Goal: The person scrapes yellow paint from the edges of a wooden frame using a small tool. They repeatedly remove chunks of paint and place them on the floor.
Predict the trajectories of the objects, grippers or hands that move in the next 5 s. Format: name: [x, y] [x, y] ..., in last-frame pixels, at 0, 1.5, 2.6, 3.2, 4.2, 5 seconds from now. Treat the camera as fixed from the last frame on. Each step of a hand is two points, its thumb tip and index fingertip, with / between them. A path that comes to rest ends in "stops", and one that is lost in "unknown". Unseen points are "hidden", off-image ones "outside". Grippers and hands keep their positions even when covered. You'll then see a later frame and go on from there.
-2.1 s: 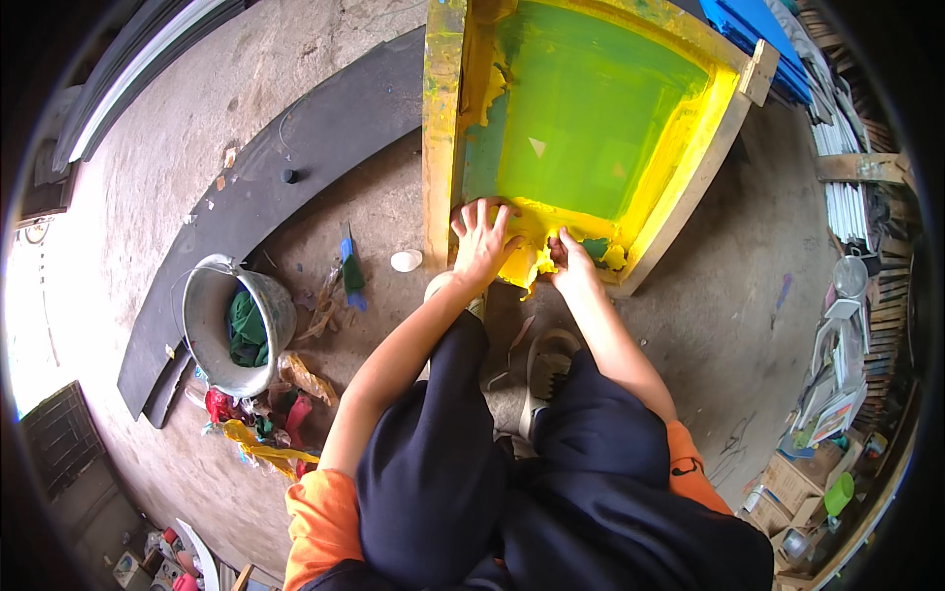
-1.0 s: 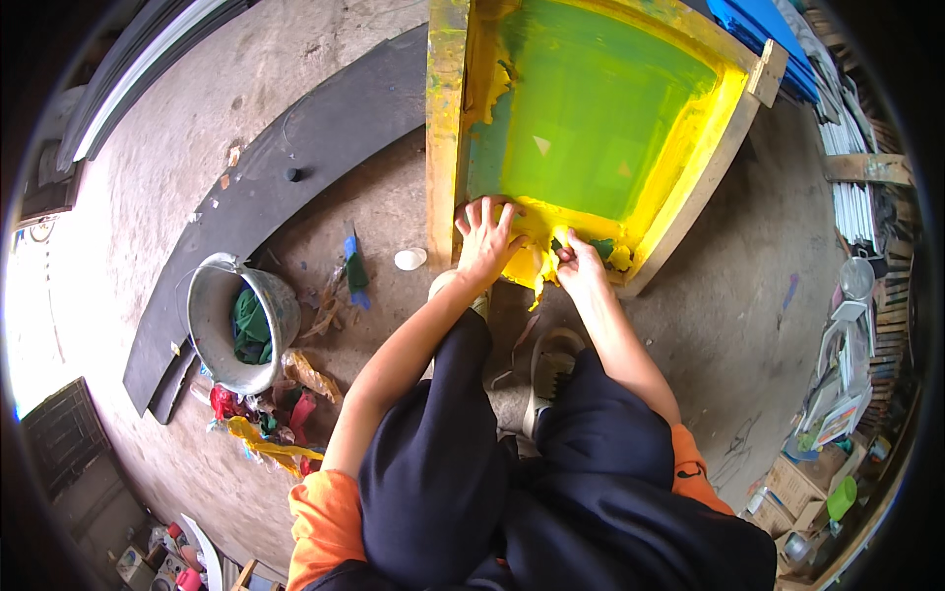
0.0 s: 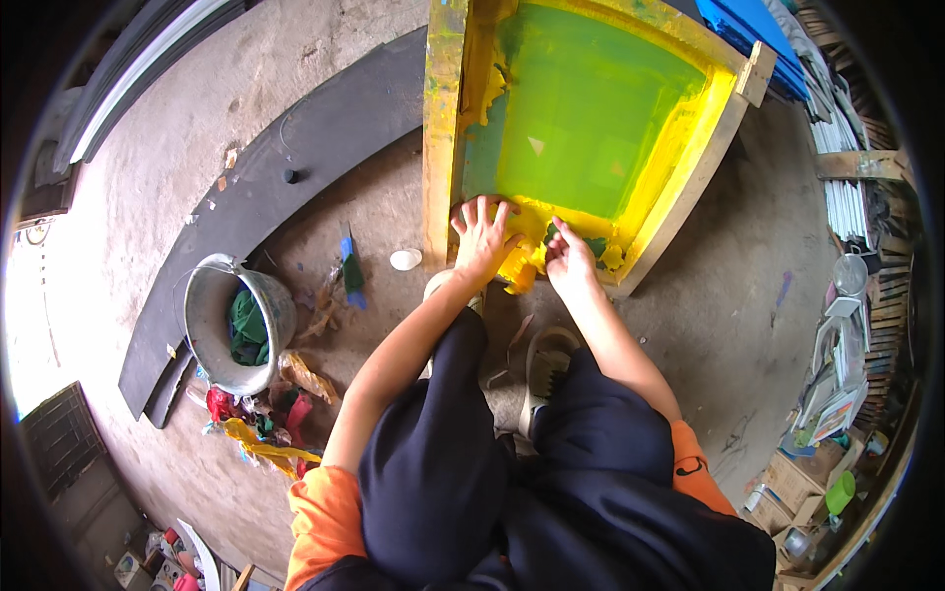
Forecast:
strip of yellow paint-covered tape: [520, 266] [544, 270] stops
left hand: [521, 237]/[511, 208] [539, 236]/[538, 214] [536, 228]/[541, 214] [561, 239]/[550, 231] [563, 239]/[558, 233] [570, 229]/[557, 231]
right hand: [562, 222]/[557, 218] [575, 229]/[583, 230] [599, 233]/[604, 235] [590, 255]/[593, 255] [581, 260]/[585, 255] [582, 258]/[585, 259]

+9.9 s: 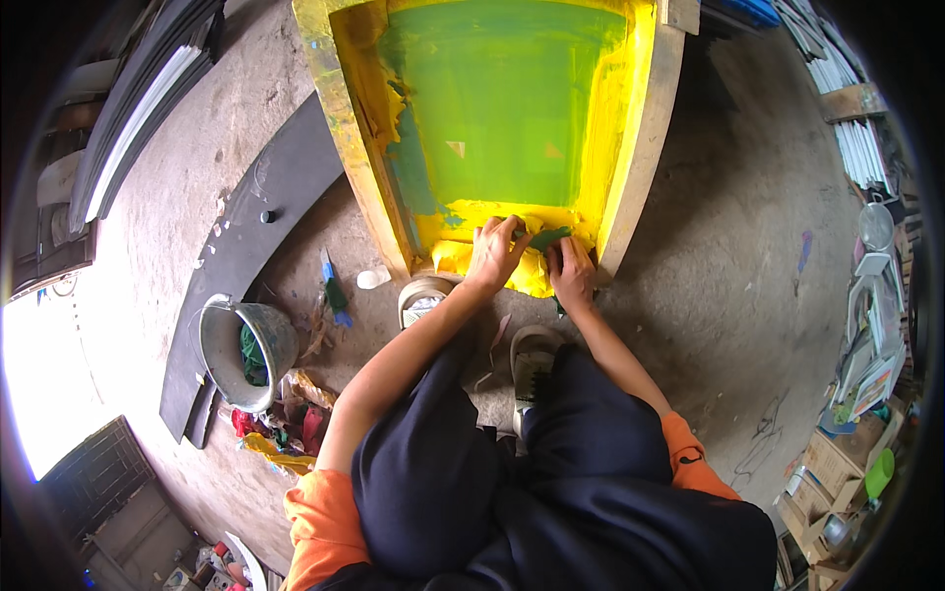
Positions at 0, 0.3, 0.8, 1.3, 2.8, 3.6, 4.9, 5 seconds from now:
left hand: [530, 237]/[522, 229] [529, 230]/[519, 224] [522, 230]/[512, 225] [517, 222]/[504, 216] [486, 217]/[478, 212] [488, 274]/[476, 268] [536, 219]/[536, 225] [535, 220]/[536, 225]
right hand: [552, 249]/[557, 246] [551, 251]/[555, 246] [546, 244]/[548, 239] [528, 237]/[537, 231] [535, 250]/[537, 245] [532, 256]/[543, 250] [559, 255]/[568, 253] [559, 260]/[568, 258]

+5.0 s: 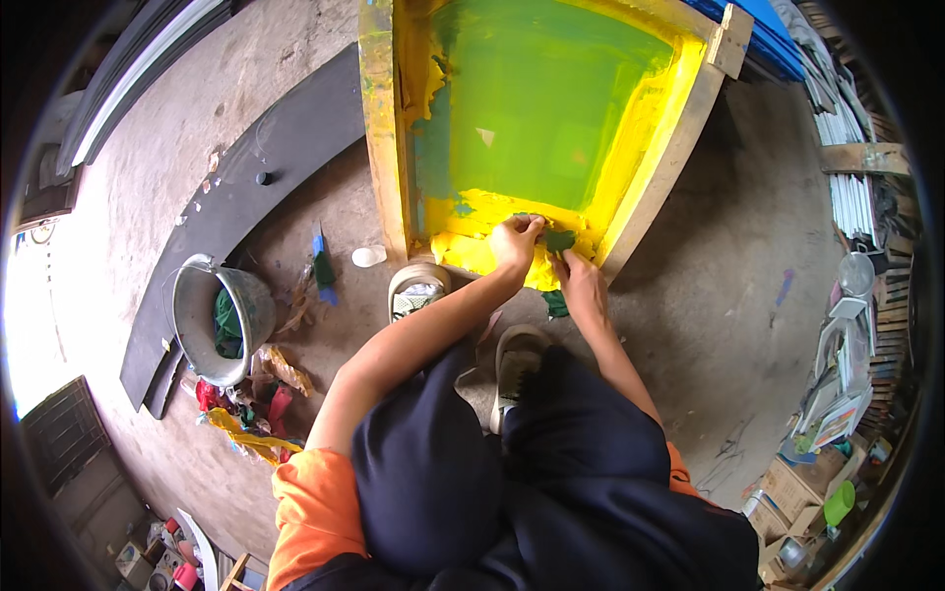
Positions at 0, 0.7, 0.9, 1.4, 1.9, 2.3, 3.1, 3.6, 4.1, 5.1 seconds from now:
left hand: [540, 217]/[539, 222] [536, 219]/[532, 217] [545, 225]/[536, 214] [534, 223]/[527, 214] [515, 219]/[512, 217] [530, 223]/[527, 214] [505, 217]/[508, 206] [558, 218]/[560, 202] [532, 214]/[535, 198] [541, 200]/[544, 187]
right hand: [558, 259]/[566, 258] [552, 219]/[556, 215] [565, 223]/[572, 223] [616, 226]/[616, 229] [552, 223]/[576, 222] [571, 214]/[579, 217] [564, 221]/[573, 219] [590, 209]/[598, 206] [559, 222]/[569, 214] [552, 224]/[561, 209]

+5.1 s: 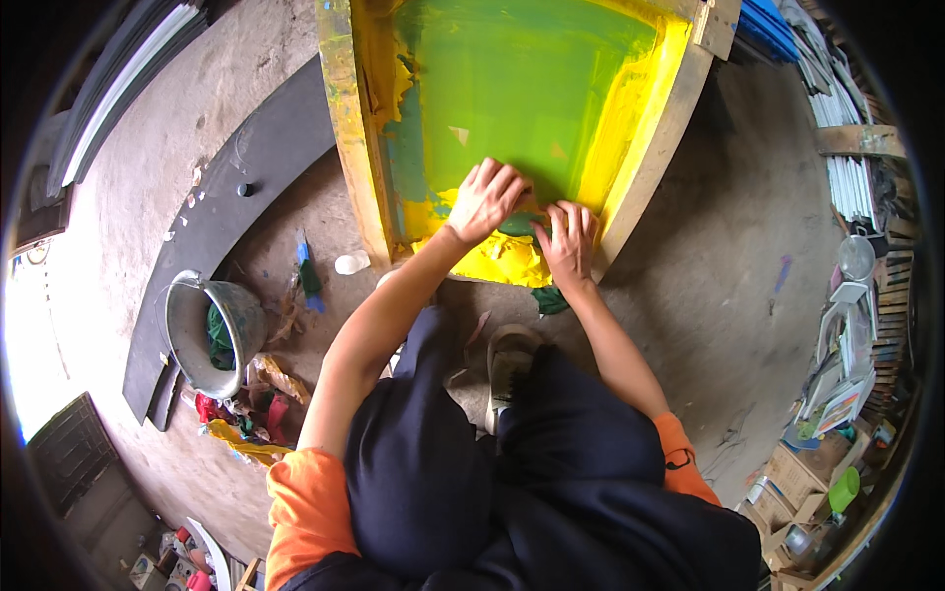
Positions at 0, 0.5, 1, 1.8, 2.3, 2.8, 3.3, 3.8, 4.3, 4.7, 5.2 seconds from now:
strip of yellow paint-covered tape: [502, 259] [502, 259] [502, 259] [502, 259] [502, 259] [502, 259] [502, 259] [502, 259] [502, 259] [502, 259] [482, 257]
left hand: [526, 201]/[528, 187] [500, 208]/[497, 193] [437, 226]/[430, 221] [430, 234]/[426, 226] [426, 238]/[423, 229] [425, 235]/[421, 226] [426, 231]/[422, 223] [421, 230]/[417, 221] [419, 232]/[414, 222] [431, 229]/[425, 223] [424, 221]/[418, 214]
right hand: [539, 224]/[548, 209] [539, 219]/[543, 212] [535, 220]/[542, 216] [506, 166]/[507, 160] [480, 195]/[474, 185] [517, 181]/[520, 178] [481, 197]/[484, 190] [497, 189]/[502, 182] [481, 189]/[484, 184] [555, 176]/[565, 176] [494, 232]/[500, 218]

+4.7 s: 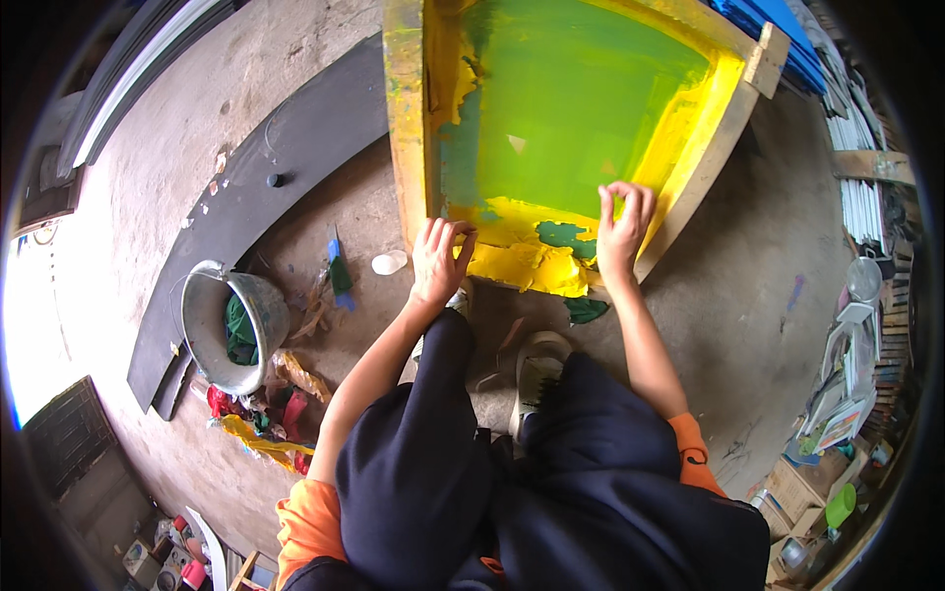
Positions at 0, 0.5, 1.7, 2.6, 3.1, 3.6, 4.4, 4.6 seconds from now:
left hand: [474, 234]/[469, 227] [469, 226]/[463, 218] [454, 205]/[433, 186] [453, 204]/[426, 182] stops
right hand: [600, 192]/[610, 192] [534, 240]/[540, 227] [550, 229]/[556, 226] [545, 233]/[553, 231] [547, 224]/[549, 223] [545, 231]/[551, 229] [531, 239]/[540, 232] [532, 240]/[534, 233]

